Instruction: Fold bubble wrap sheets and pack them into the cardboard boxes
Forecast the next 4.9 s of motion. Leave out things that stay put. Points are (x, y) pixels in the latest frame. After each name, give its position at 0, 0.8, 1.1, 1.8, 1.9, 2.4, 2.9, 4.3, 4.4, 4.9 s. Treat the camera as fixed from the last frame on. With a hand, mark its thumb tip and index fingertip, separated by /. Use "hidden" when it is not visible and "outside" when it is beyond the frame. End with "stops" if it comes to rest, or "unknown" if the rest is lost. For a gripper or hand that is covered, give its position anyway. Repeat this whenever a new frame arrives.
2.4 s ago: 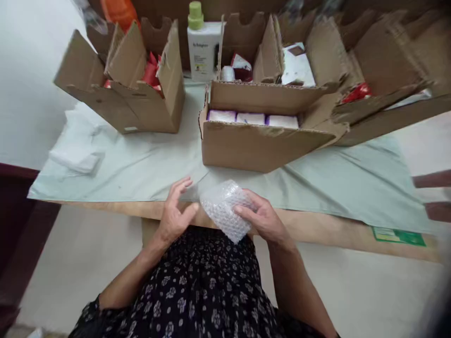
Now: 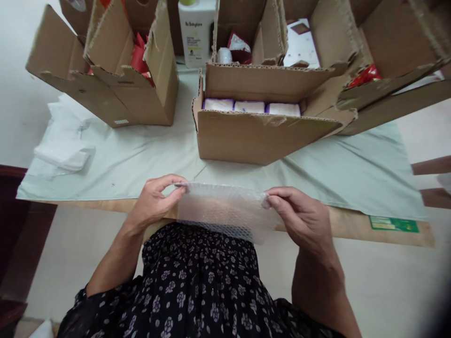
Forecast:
clear bubble wrap sheet: (224, 208) (219, 197) (223, 196) (222, 197) (223, 194) (228, 190) (225, 191) (311, 48) (277, 85) (262, 110)
left hand: (186, 187)/(190, 186) (218, 201)/(222, 180) (215, 203)/(212, 179) (184, 215)/(195, 208) (185, 206)/(191, 205) (188, 188)/(188, 179) (183, 182)/(178, 174) (190, 103)/(204, 88) (212, 89)/(212, 99) (207, 100)/(205, 104)
right hand: (269, 196)/(262, 197) (223, 193)/(219, 175) (242, 195)/(249, 175) (260, 221)/(248, 215) (258, 217)/(258, 202) (260, 198)/(269, 181) (259, 188)/(264, 180) (385, 98)/(382, 68) (328, 84)/(311, 90) (301, 109)/(306, 105)

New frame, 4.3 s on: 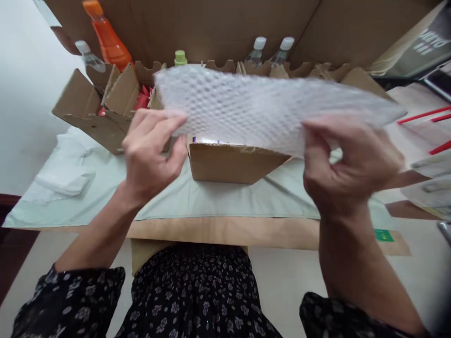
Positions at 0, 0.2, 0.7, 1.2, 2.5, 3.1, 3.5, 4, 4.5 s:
clear bubble wrap sheet: (257, 111) (245, 127) (238, 142) (184, 95) stops
cardboard box of purple-and-white packs: (236, 161) (236, 161) (236, 161) (236, 161) (212, 149) (160, 164) (162, 155) (175, 129) (180, 104)
left hand: (182, 141)/(192, 131) (199, 128)/(200, 134) (196, 134)/(194, 136) unknown
right hand: (305, 140)/(297, 124) (278, 126)/(269, 129) (266, 141)/(271, 138) (281, 131)/(275, 135) (235, 173)/(248, 149) (191, 143)/(196, 123) (190, 150)/(196, 128) (211, 152)/(209, 146) (215, 150)/(209, 151)

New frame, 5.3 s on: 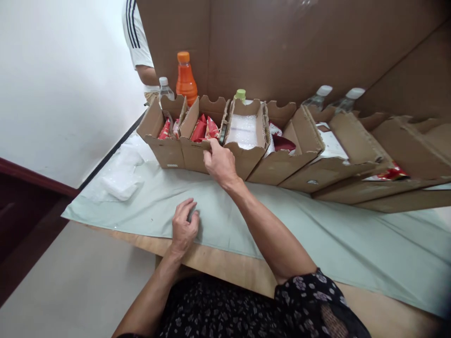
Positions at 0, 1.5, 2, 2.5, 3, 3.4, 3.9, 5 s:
clear bubble wrap sheet: (122, 181) (119, 182) (186, 210) (261, 244) (251, 251) (264, 259) (290, 255) (278, 253)
cardboard box with red snack bags: (204, 134) (318, 202) stops
left hand: (195, 211)/(197, 204) (139, 201)/(135, 190) (181, 221)/(176, 205) (250, 273)/(257, 260) (238, 251)/(233, 229) (241, 255)/(242, 247) (221, 249)/(218, 232) (218, 256)/(219, 246)
right hand: (205, 152)/(203, 141) (313, 252)/(313, 241) (307, 257)/(303, 247) (285, 255)/(274, 240) (260, 256)/(255, 229) (277, 259)/(269, 256) (339, 268)/(325, 257) (332, 260)/(327, 257)

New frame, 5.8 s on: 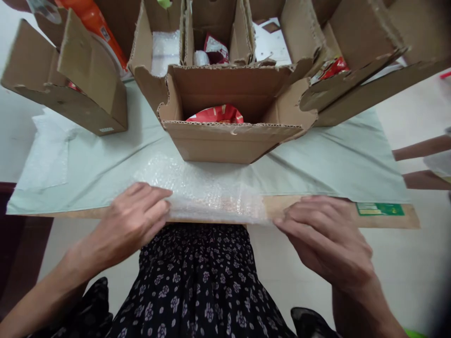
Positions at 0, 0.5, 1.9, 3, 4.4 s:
clear bubble wrap sheet: (208, 195) (206, 210) (216, 192) (216, 194) (191, 195)
left hand: (170, 203)/(171, 209) (168, 233)/(178, 227) (198, 198)/(196, 177) (172, 220)/(184, 204) (139, 172)/(138, 162)

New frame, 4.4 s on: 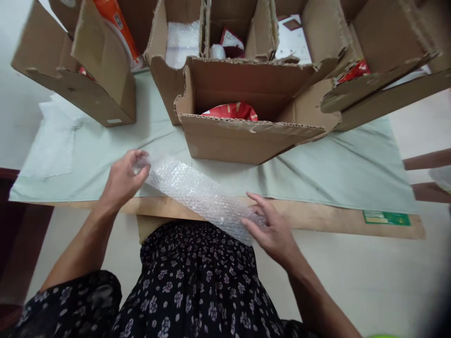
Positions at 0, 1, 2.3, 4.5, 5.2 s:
clear bubble wrap sheet: (199, 192) (170, 164) (180, 180) (272, 120) (272, 120)
cardboard box with red snack bags: (248, 115) (248, 115) (248, 115) (248, 115) (219, 120)
left hand: (147, 165)/(146, 155) (169, 195)/(168, 180) (165, 193)/(167, 184) (198, 149)/(179, 116) (177, 170)/(157, 142)
right hand: (243, 217)/(243, 194) (182, 181)/(184, 163) (183, 192)/(178, 184) (370, 112)/(379, 99) (245, 162)/(253, 152)

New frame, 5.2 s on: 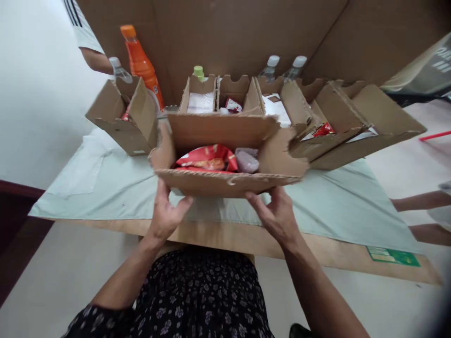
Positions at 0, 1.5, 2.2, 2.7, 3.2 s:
cardboard box with red snack bags: (227, 160) (160, 146) (160, 119) (166, 114) (166, 114)
cardboard box with red snack packets: (125, 117) (125, 117) (125, 117) (125, 117) (120, 127)
left hand: (192, 194)/(178, 171) (166, 184)/(157, 171) (162, 156)/(156, 146) (157, 155)/(148, 145) (121, 144)/(122, 146)
right hand: (246, 192)/(252, 184) (181, 193)/(187, 166) (190, 182)/(186, 173) stops

